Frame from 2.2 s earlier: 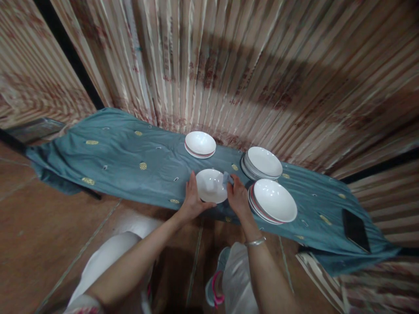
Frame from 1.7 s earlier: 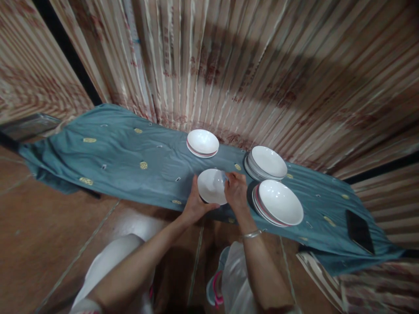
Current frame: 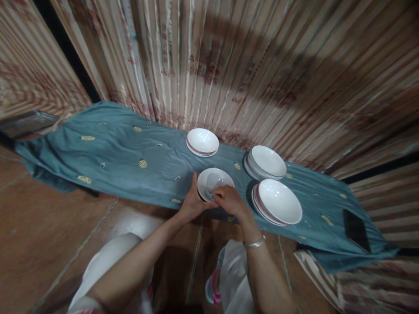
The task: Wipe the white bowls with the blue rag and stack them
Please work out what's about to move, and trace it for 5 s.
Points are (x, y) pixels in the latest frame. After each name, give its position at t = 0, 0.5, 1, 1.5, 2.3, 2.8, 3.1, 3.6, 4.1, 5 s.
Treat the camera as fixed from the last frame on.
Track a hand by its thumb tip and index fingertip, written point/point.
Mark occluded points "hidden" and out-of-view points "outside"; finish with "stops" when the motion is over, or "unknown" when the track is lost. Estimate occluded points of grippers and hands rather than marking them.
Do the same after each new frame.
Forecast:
light blue rag: (213, 188) (214, 184) (205, 181) (203, 171) (225, 178) (227, 190) (218, 200) (198, 185) (214, 171) (228, 206)
left hand: (218, 206)/(195, 171) (218, 205)/(197, 172) (217, 205)/(199, 172) (216, 203)/(200, 172) (217, 204)/(199, 172) (217, 203)/(195, 172) (216, 205)/(196, 172) (214, 202)/(201, 173) stops
right hand: (215, 197)/(209, 199) (219, 186)/(213, 186) (209, 185)/(203, 176) (205, 182)/(196, 173) (230, 181)/(227, 176) (231, 195)/(227, 195) (221, 199)/(216, 201) (202, 189)/(196, 187) (218, 171)/(215, 171) (228, 198)/(222, 193)

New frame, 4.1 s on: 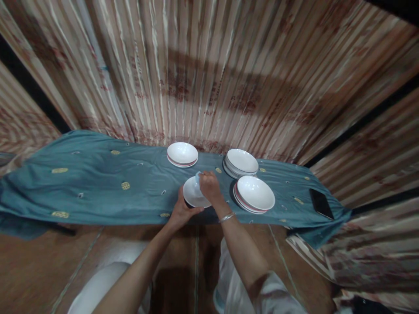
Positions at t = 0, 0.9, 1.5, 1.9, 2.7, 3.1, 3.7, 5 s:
light blue rag: (198, 179) (215, 208) (220, 216) (230, 207) (299, 212) (296, 214) (287, 213) (199, 191)
white bowl: (196, 192) (200, 191) (200, 190) (203, 184) (262, 185) (261, 190) hidden (256, 192)
left hand: (203, 206)/(188, 184) (202, 206)/(188, 183) (203, 205)/(188, 184) (206, 199)/(190, 179) (268, 202)/(248, 176) (267, 206)/(249, 182) unknown
right hand: (201, 179)/(199, 179) (212, 201)/(207, 197) (217, 202)/(211, 196) (227, 193)/(220, 188) (299, 197)/(286, 193) (294, 200)/(284, 197) (285, 200)/(277, 197) (200, 176)/(200, 184)

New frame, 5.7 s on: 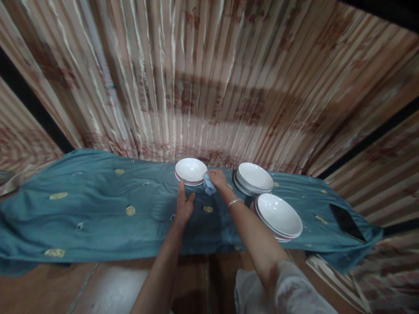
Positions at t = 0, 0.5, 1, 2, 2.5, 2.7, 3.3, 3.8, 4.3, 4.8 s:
light blue rag: (209, 184) (211, 181) (210, 183) (223, 222) (226, 234) (220, 224) (198, 205) (193, 204) (196, 193) (208, 197)
white bowl with red flowers: (191, 169) (190, 169) (189, 170) (202, 198) (203, 206) stops
left hand: (192, 194)/(183, 179) (192, 190)/(182, 177) (190, 188)/(180, 175) (193, 214)/(185, 204) (194, 219)/(186, 210) (195, 218)/(190, 209) (196, 218)/(191, 206) (196, 218)/(191, 204) stops
right hand: (207, 173)/(206, 175) (205, 173)/(207, 175) (203, 175)/(207, 177) (220, 205)/(220, 211) (218, 215)/(218, 220) (217, 204)/(215, 205) (205, 201)/(198, 197) (196, 213)/(186, 208) (199, 205)/(191, 196) (213, 204)/(211, 204)

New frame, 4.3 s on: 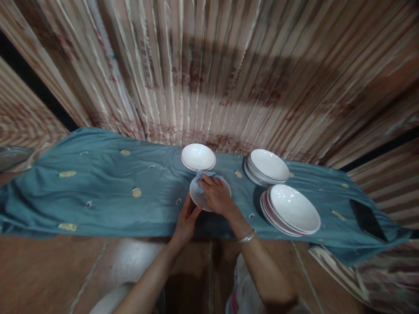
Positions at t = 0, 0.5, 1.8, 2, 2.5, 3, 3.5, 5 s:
light blue rag: (202, 179) (215, 184) (211, 190) (211, 198) (204, 204) (197, 179) hidden (195, 192)
left hand: (202, 204)/(197, 189) (202, 204)/(197, 188) (200, 203)/(197, 192) (199, 203)/(197, 192) (197, 201)/(196, 190) (199, 201)/(196, 188) (200, 201)/(197, 189) (194, 199)/(197, 192)
right hand: (205, 191)/(197, 181) (220, 191)/(218, 190) (213, 198)/(211, 200) (214, 201)/(216, 207) (206, 203)/(195, 197) (204, 192)/(196, 181) unknown

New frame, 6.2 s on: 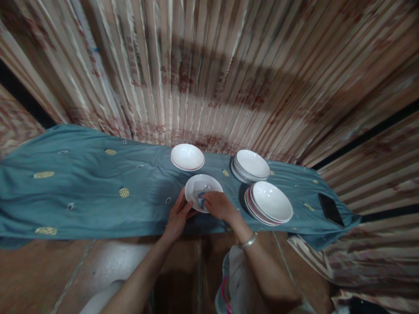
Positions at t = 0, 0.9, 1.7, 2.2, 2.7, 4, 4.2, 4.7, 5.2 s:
light blue rag: (202, 198) (200, 188) (195, 203) (193, 183) (208, 188) (200, 189) (202, 194) (205, 207) (226, 204)
left hand: (193, 200)/(186, 187) (193, 200)/(187, 186) (189, 197)/(186, 187) (191, 199)/(187, 187) (191, 198)/(187, 186) (192, 198)/(187, 186) (192, 198)/(187, 187) (193, 198)/(188, 186) (202, 208)/(197, 191)
right hand: (205, 201)/(202, 202) (203, 196)/(198, 189) (199, 201)/(190, 204) (197, 193)/(190, 182) (210, 194)/(210, 197) (204, 196)/(198, 192) (205, 198)/(204, 201) (206, 204)/(208, 212) (224, 194)/(223, 199)

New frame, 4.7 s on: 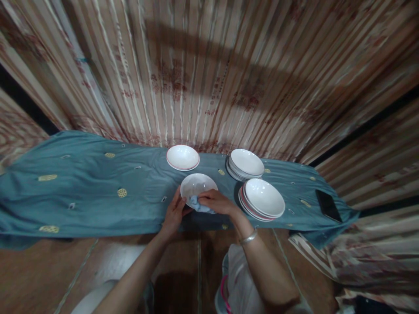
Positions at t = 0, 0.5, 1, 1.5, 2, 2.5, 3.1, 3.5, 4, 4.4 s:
light blue rag: (198, 204) (218, 200) (220, 196) (217, 191) (200, 184) (205, 180) (209, 180) (206, 187) (202, 193) (201, 195)
white bowl with red flowers: (199, 190) (199, 191) (197, 189) (205, 192) (200, 199) (199, 198) (197, 197) (191, 196) (186, 196) (186, 194)
left hand: (187, 196)/(183, 185) (196, 206)/(191, 189) (202, 207)/(207, 207) (204, 194)/(204, 194) (202, 195)/(200, 193) (194, 190)/(196, 192) (185, 190)/(190, 191) (175, 190)/(185, 187) (172, 190)/(181, 184) (172, 189)/(182, 182)
right hand: (199, 202)/(201, 209) (216, 191)/(215, 196) (220, 188)/(224, 195) (221, 187)/(213, 187) (202, 196)/(199, 180) (206, 184)/(199, 173) (211, 182)/(203, 180) (207, 186)/(199, 185) (203, 189)/(198, 183) (198, 200)/(204, 189)

